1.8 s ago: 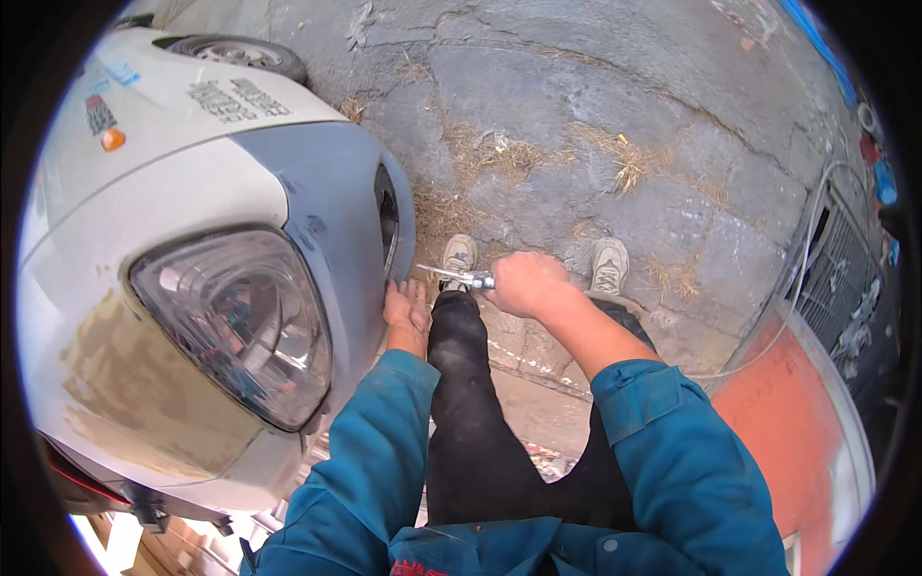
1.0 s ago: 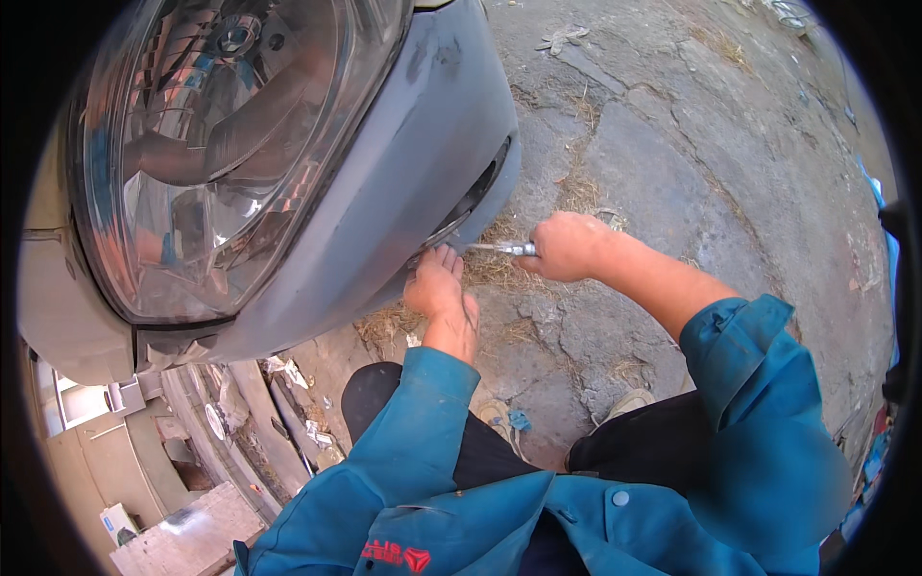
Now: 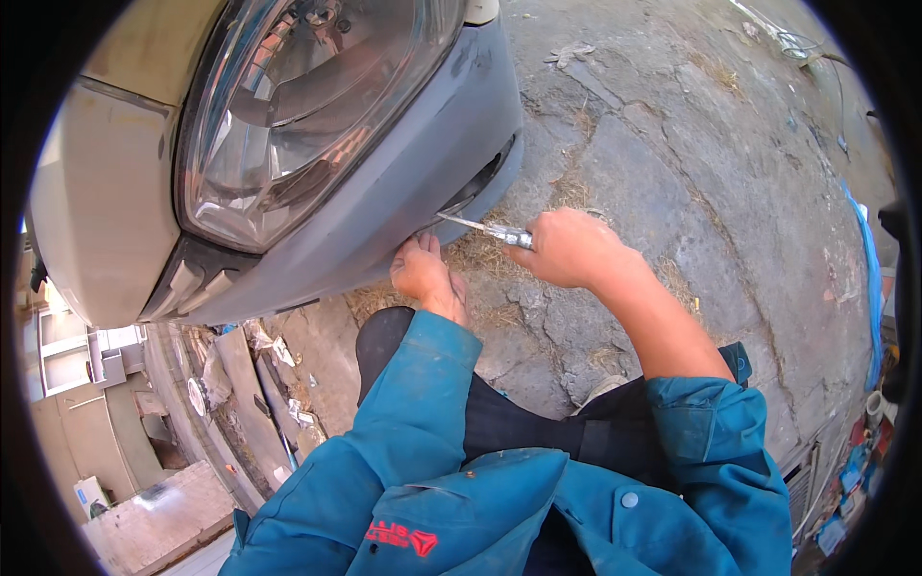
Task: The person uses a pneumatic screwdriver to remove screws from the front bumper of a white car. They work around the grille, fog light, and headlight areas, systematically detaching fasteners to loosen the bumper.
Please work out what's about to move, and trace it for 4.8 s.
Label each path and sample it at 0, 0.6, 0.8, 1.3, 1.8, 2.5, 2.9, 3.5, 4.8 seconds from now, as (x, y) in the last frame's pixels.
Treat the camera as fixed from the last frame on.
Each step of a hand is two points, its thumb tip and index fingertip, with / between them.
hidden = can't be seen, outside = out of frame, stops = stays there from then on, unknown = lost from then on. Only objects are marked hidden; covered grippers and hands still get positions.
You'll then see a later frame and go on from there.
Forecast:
left hand: (405, 233)/(412, 228) (418, 228)/(428, 232) (446, 239)/(442, 239) (402, 233)/(412, 232) (421, 232)/(424, 232) (426, 228)/(431, 227) (420, 233)/(428, 235) (426, 232)/(427, 231) (424, 225)/(430, 230)

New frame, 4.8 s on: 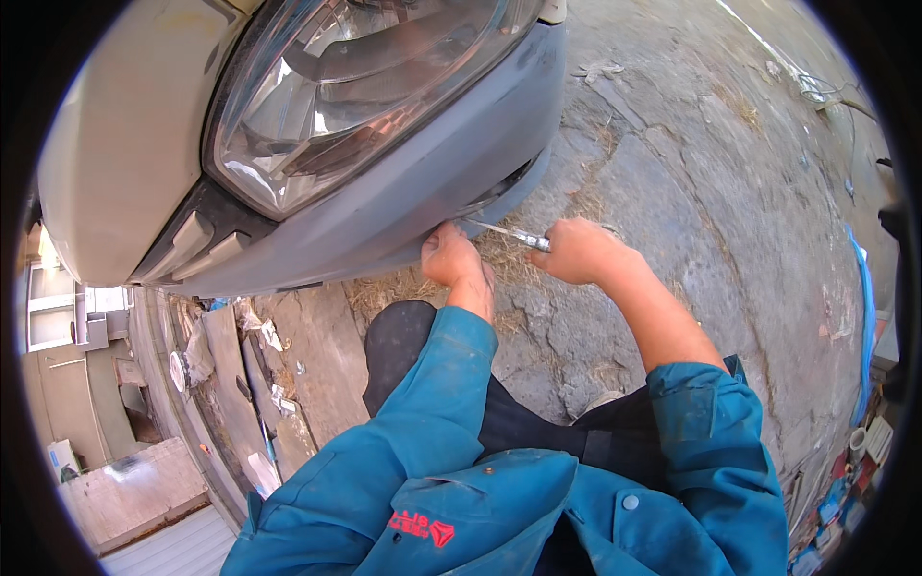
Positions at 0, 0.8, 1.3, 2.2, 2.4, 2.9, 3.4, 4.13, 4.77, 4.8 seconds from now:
metal air blow gun with long nozzle: (532, 240) (529, 235) (532, 235) (530, 234) (546, 224) (559, 204) (566, 187) (599, 193) (595, 176) (599, 175)
left hand: (442, 218)/(447, 225) (458, 221)/(453, 228) (457, 225)/(450, 225) (525, 262)/(530, 259) (462, 223)/(469, 226) (472, 227)/(473, 212) (506, 227)/(511, 215) (514, 199)/(540, 150) (471, 195)/(517, 153) (474, 191)/(523, 148)
right hand: (529, 259)/(558, 256) (530, 255)/(558, 252) (531, 255)/(559, 252) (536, 251)/(560, 241) (552, 247)/(574, 242) (565, 227)/(581, 227) (580, 213)/(585, 210) (603, 223)/(604, 225) (590, 209)/(607, 228) (590, 205)/(610, 225)

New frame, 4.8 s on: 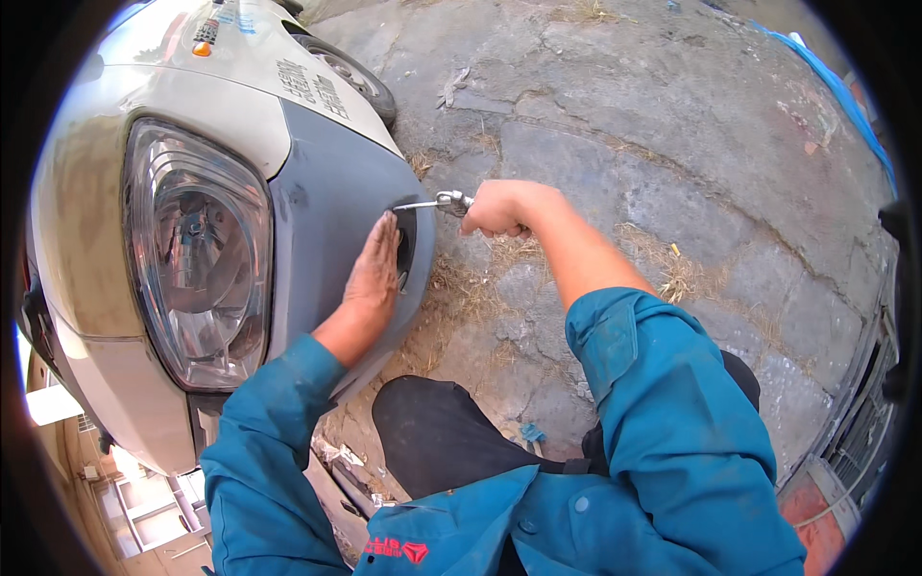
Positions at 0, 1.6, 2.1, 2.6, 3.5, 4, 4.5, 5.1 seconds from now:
metal air blow gun with long nozzle: (454, 203) (425, 296) (450, 274) (460, 215) (433, 194) (427, 190) (390, 194) (393, 197)
right hand: (465, 233)/(495, 234) (455, 299)/(459, 292) (476, 279)/(480, 272) (485, 232)/(492, 226) (426, 224)/(447, 220) (419, 229)/(439, 223) (385, 223)/(402, 216) (389, 221)/(407, 216)

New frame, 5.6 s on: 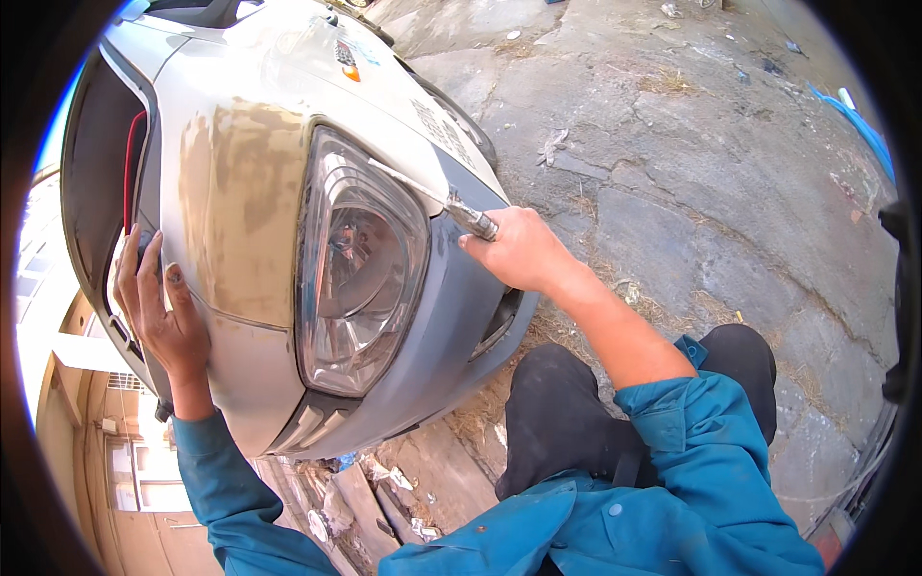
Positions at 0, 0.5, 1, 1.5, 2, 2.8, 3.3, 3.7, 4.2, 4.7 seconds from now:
metal air blow gun with long nozzle: (471, 219) (447, 234) (520, 182) (528, 209) (534, 192) (525, 207) (525, 202) (516, 210) (509, 211) (504, 212)
left hand: (169, 265)/(156, 233) (195, 272)/(180, 233) (397, 210)/(349, 137) (394, 329)/(382, 267) (432, 254)/(424, 196) (413, 331)/(423, 274) (413, 341)/(415, 272) (337, 278)/(328, 225) (290, 238)/(290, 205) (309, 236)/(307, 235)
right hand: (464, 240)/(483, 242) (452, 253)/(469, 248) (510, 214)/(530, 214) (525, 246)/(547, 242) (528, 231)/(555, 231) (530, 245)/(558, 242) (525, 243)/(552, 238) (519, 250)/(541, 239) (514, 252)/(535, 239) (506, 252)/(530, 240)

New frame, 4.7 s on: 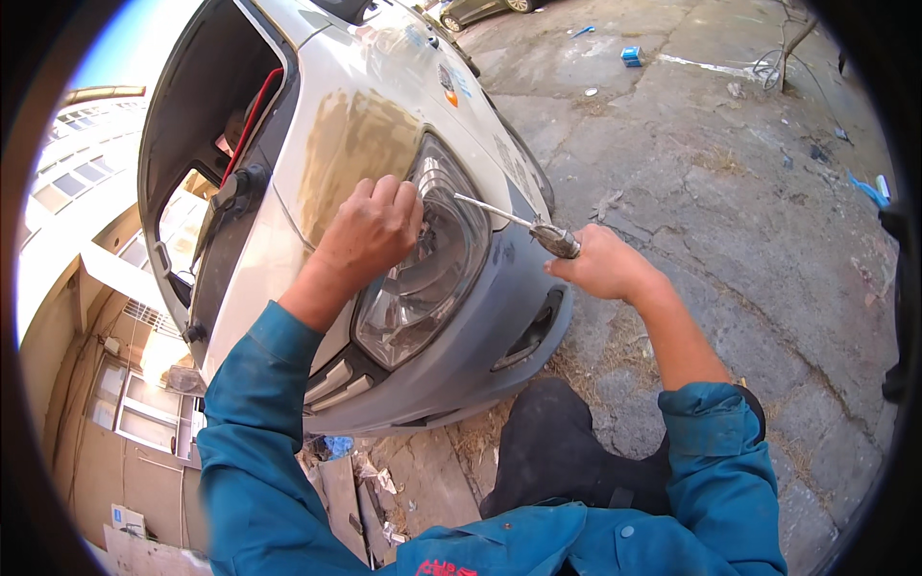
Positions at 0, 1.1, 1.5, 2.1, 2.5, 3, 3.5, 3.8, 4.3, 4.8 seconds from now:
metal air blow gun with long nozzle: (553, 239) (556, 238) (556, 240) (562, 238) (555, 247) (528, 266) (584, 252) (551, 235) (567, 272) (566, 271)
left hand: (397, 215)/(396, 214) (400, 213)/(401, 205) (404, 214)/(406, 196) (407, 211)/(404, 194) (369, 319)/(359, 303) (351, 285)/(327, 241) (330, 236)/(311, 166) (329, 202)/(304, 133) (325, 192)/(305, 129) (499, 243)/(489, 174)
right hand: (548, 270)/(569, 267) (552, 268)/(575, 266) (552, 271)/(575, 270) (559, 270)/(577, 266) (552, 277)/(573, 275) (534, 292)/(552, 290) (594, 276)/(602, 289) (553, 259)/(563, 265) (561, 290)/(571, 295) (560, 295)/(572, 304)

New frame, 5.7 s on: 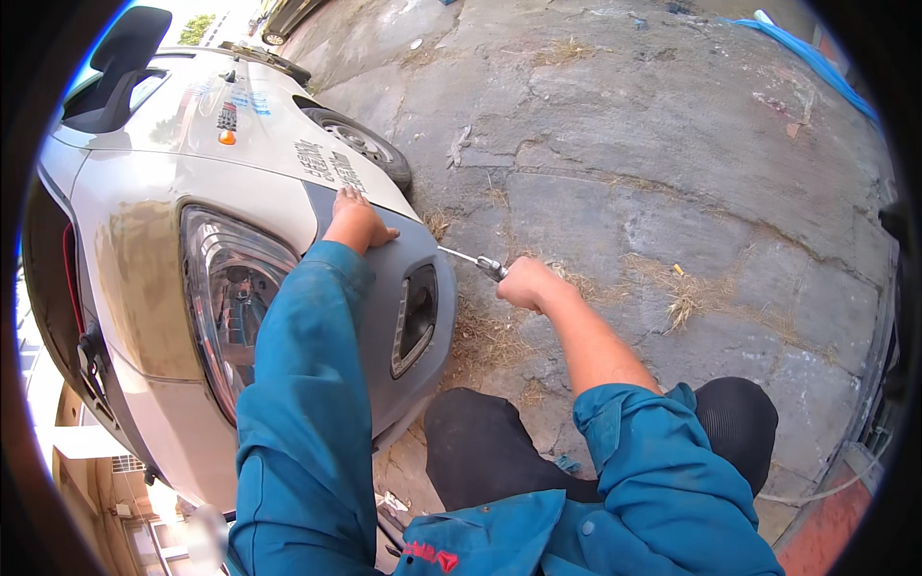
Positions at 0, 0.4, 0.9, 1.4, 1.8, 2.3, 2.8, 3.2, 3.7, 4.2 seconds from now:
metal air blow gun with long nozzle: (490, 268) (597, 318) (568, 322) (526, 307) (527, 305) (473, 294) (466, 294) (494, 301) (498, 311) (499, 329)
left hand: (397, 235)/(365, 196) (456, 263)/(436, 235) (470, 340)/(466, 332) (419, 338)/(430, 303) (440, 273)/(426, 232) (425, 340)/(424, 296) (408, 312)/(407, 258) (439, 317)/(438, 261) (427, 405)/(433, 362) (452, 345)/(448, 298)
right hand: (510, 291)/(514, 294) (596, 341)/(608, 346) (568, 350)/(585, 358) (530, 338)/(547, 344) (529, 337)/(544, 343) (467, 315)/(501, 318) (469, 316)/(490, 310) (496, 322)/(515, 317) (500, 333)/(521, 329) (500, 346)/(525, 343)

